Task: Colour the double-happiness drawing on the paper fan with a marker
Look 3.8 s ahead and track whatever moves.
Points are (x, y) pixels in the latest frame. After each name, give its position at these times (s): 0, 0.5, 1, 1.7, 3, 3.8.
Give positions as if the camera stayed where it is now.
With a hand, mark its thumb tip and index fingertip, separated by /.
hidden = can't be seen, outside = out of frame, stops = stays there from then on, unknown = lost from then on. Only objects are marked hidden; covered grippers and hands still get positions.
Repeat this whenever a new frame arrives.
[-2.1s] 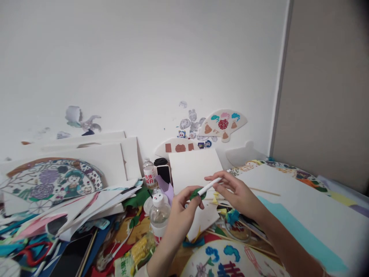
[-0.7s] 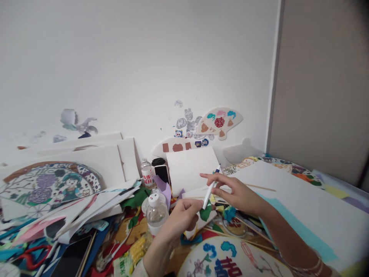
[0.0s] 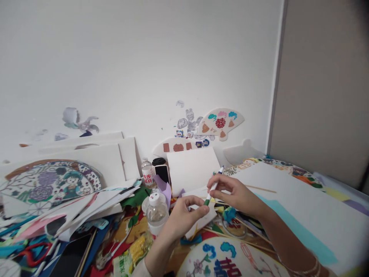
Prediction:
white marker with green paper leaf on its end: (210, 194) (215, 194) (217, 179) (199, 191) (206, 226) (201, 201)
left hand: (211, 207)/(207, 210) (216, 215)/(210, 212) (200, 198)/(198, 199) (193, 193)/(191, 190) (204, 203)/(210, 209) (195, 197)/(195, 193)
right hand: (210, 192)/(209, 190) (218, 190)/(215, 189) (221, 173)/(221, 169) (204, 183)/(197, 189) (213, 242)/(211, 269) (199, 206)/(207, 212)

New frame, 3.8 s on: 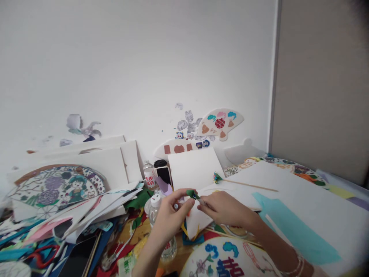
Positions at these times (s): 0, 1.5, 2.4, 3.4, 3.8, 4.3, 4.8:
white marker with green paper leaf on its end: (201, 201) (234, 223) (243, 239) stops
right hand: (200, 206)/(208, 212) (220, 244)/(233, 243) (231, 251)/(246, 253) (227, 253)/(243, 255) stops

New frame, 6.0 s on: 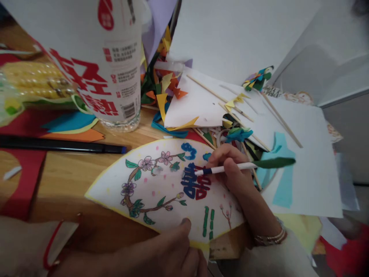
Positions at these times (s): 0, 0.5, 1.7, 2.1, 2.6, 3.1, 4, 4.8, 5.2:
white marker with green paper leaf on its end: (245, 166) (245, 183) (241, 184) (242, 183) (243, 182) (244, 182) (246, 181) (245, 178) (246, 176)
left hand: (183, 268)/(194, 261) (179, 256)/(198, 250) (185, 253)/(199, 249) (183, 258)/(201, 251) (181, 257)/(199, 250) (182, 257)/(200, 250) (192, 253)/(201, 248) stops
right hand: (221, 161)/(214, 165) (196, 179)/(218, 190) (193, 177)/(214, 187) (192, 179)/(213, 188) (194, 177)/(216, 187) (196, 175)/(218, 185) stops

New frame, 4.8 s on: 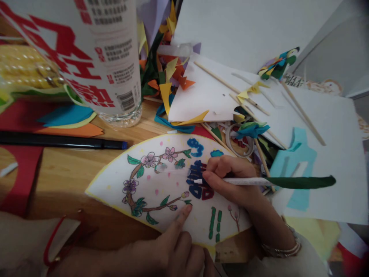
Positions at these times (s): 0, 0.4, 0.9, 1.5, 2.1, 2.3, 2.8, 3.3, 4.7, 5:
white marker with green paper leaf on its end: (262, 182) (263, 179) (265, 181) (265, 179) (267, 180) (267, 181) (268, 177) (269, 177) (266, 181) (264, 179)

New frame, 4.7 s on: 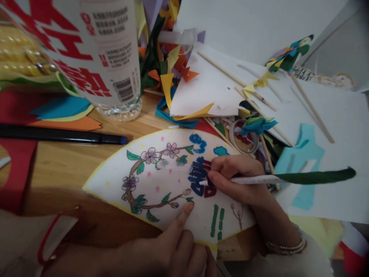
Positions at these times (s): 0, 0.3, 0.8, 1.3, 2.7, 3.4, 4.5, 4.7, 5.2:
left hand: (198, 261)/(209, 252) (198, 259)/(209, 251) (199, 259)/(209, 251) (198, 259)/(210, 251) (198, 262)/(209, 253) (197, 262)/(209, 252) (197, 261)/(209, 253) (198, 260)/(209, 252) (196, 251)/(207, 250)
right hand: (209, 174)/(238, 185) (209, 176)/(239, 187) (207, 176)/(236, 186) (207, 175)/(234, 186) (204, 176)/(232, 188) (207, 178)/(235, 189) (209, 180)/(239, 188) (210, 181)/(238, 189) (215, 175)/(245, 185)

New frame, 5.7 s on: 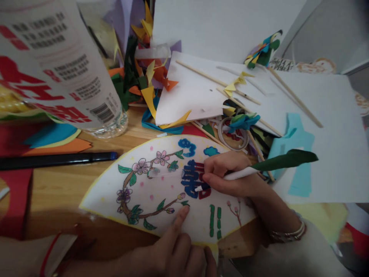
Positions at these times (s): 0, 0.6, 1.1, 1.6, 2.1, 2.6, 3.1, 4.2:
left hand: (197, 252)/(209, 251) (196, 253)/(209, 252) (197, 253)/(209, 252) (196, 254)/(209, 251) (196, 252)/(209, 250) (198, 253)/(209, 251) (194, 257)/(209, 252) (189, 261)/(207, 253)

